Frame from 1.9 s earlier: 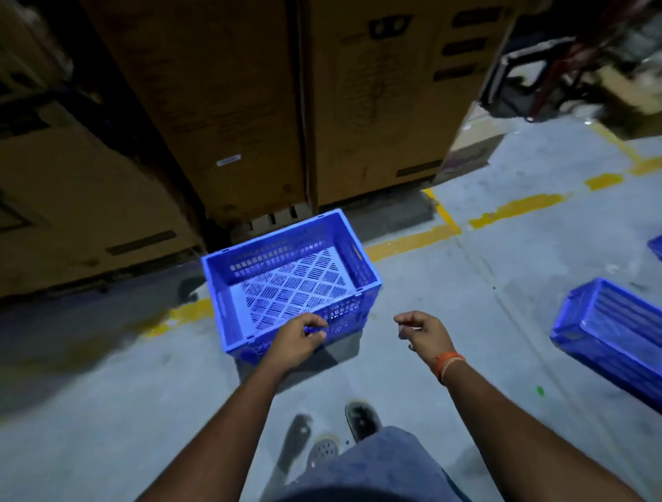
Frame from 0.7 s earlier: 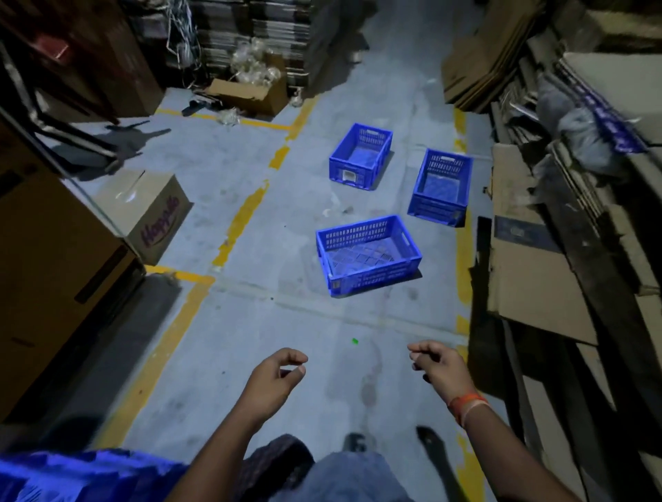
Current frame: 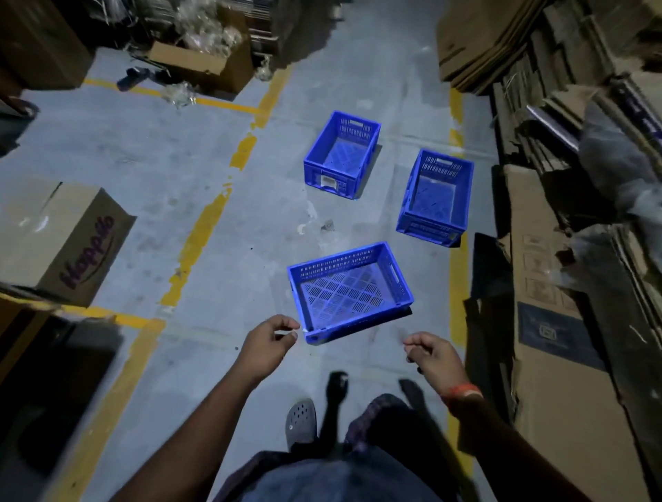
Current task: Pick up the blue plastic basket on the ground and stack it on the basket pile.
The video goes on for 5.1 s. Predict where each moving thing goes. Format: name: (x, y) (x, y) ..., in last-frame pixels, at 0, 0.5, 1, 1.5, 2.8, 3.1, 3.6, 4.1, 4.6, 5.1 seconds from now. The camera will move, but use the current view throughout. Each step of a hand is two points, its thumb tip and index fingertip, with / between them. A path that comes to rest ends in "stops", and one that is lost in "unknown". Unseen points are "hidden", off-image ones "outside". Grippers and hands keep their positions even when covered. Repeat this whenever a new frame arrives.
blue plastic basket: (350, 292) (350, 292) (348, 293) (350, 295) (274, 391) outside outside outside outside outside
left hand: (295, 335)/(299, 331) (313, 292)/(315, 287) (311, 303)/(308, 299) (300, 298)/(304, 291) outside outside unknown
right hand: (411, 355)/(404, 350) (403, 279)/(396, 276) (392, 282)/(387, 276) (398, 274)/(393, 273) (306, 295)/(298, 300) (222, 448)/(212, 459) outside outside outside outside

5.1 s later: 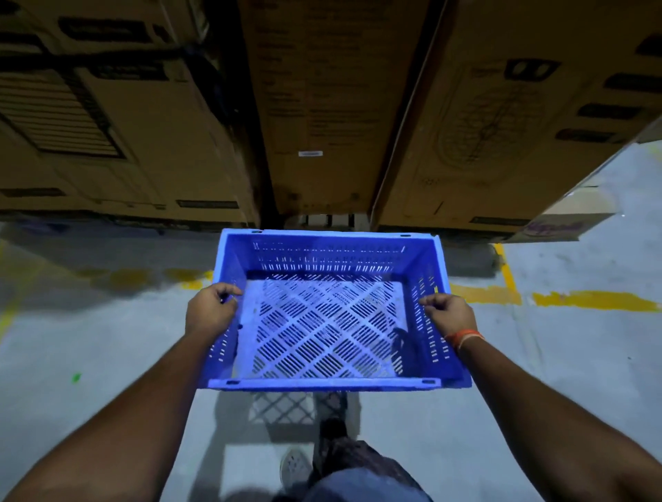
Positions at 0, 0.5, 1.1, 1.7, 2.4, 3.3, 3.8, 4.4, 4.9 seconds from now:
blue plastic basket: (331, 316) (332, 270) (332, 269) (331, 268) (337, 269) (338, 266) (329, 265) (324, 268) (331, 265)
left hand: (234, 302)/(239, 298) (250, 268)/(256, 259) (250, 271)/(258, 265) (247, 272)/(258, 266) (247, 277)/(256, 269) (245, 272)/(248, 269) (238, 263)/(243, 259) (232, 272)/(237, 266) (243, 263)/(249, 259)
right hand: (427, 311)/(420, 307) (416, 262)/(410, 260) (419, 263)/(414, 263) (423, 265)/(414, 263) (419, 268)/(415, 263) (416, 265)/(417, 262) (412, 264)/(417, 262) (405, 265)/(405, 264) (413, 265)/(414, 261)

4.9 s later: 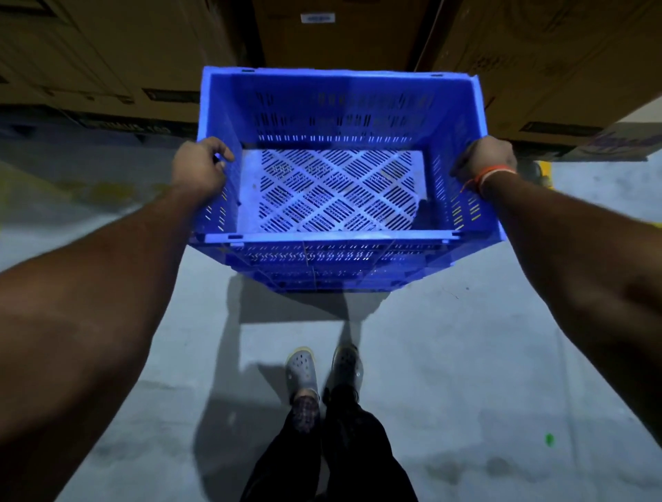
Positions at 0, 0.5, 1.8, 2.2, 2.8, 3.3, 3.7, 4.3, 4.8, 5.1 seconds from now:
blue plastic basket: (341, 171) (345, 175) hidden hidden hidden (349, 183) (351, 183) (347, 175) (361, 167) (381, 160)
right hand: (457, 174)/(458, 169) (443, 183)/(453, 177) unknown

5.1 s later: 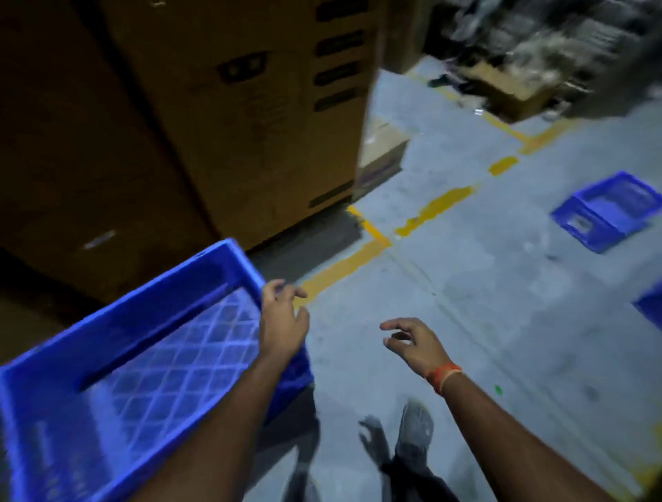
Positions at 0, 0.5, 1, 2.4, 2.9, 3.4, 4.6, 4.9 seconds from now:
blue plastic basket: (607, 211) (607, 211) (607, 211) (607, 211) (607, 211) (606, 209) (659, 170) (636, 200)
left hand: (301, 314)/(304, 301) (591, 259)/(600, 258) (637, 204)/(641, 205) outside (627, 196)/(625, 195) (596, 212)/(598, 208) outside outside
right hand: (385, 344)/(381, 332) (620, 300)/(613, 292) outside outside outside (642, 188)/(639, 186) outside (630, 141)/(636, 140)

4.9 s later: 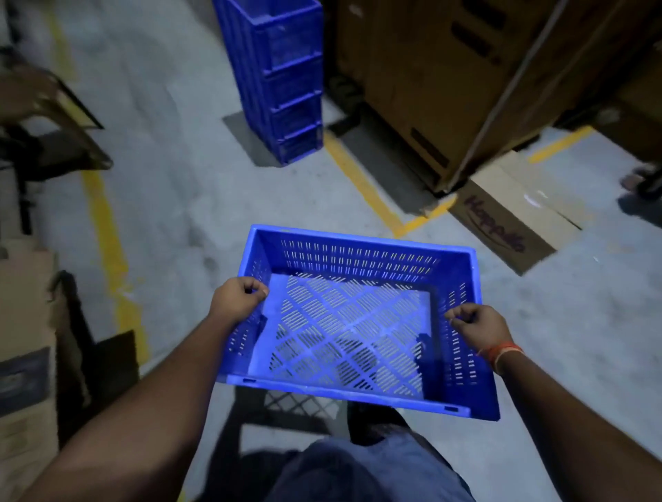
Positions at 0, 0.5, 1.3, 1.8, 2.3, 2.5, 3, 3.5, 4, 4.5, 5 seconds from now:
blue plastic basket: (357, 323) (242, 215) (139, 78) (120, 23) outside outside outside outside stops
left hand: (265, 294)/(264, 299) (147, 219)/(147, 222) (53, 51)/(51, 55) outside outside outside outside outside outside outside outside
right hand: (453, 327)/(450, 326) (304, 176)/(305, 177) (195, 56)/(200, 59) (175, 20)/(175, 22) outside outside outside outside outside outside outside

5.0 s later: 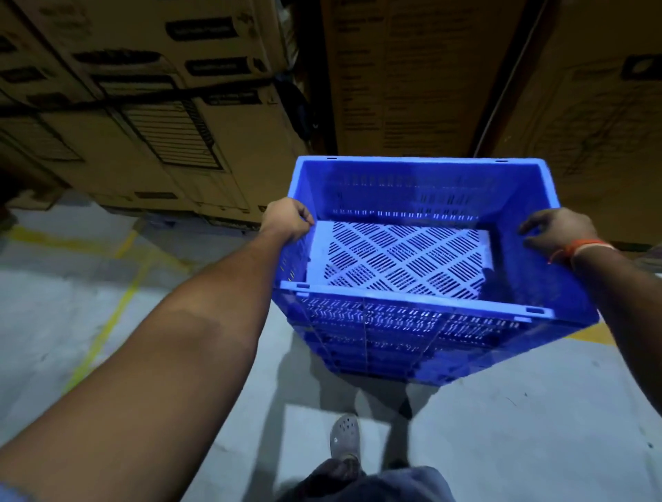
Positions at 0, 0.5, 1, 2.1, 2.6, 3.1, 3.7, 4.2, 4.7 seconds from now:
blue plastic basket: (419, 248) (415, 249) (411, 250) (414, 247) (415, 253) (474, 282) hidden hidden hidden
left hand: (304, 224)/(311, 227) (309, 229)/(314, 226) (305, 232)/(309, 229) (299, 229)/(310, 229) (320, 230)/(314, 216) outside outside outside unknown
right hand: (528, 245)/(523, 235) (534, 253)/(529, 244) (532, 245)/(526, 241) (535, 243)/(528, 240) (536, 251)/(542, 231) outside outside unknown

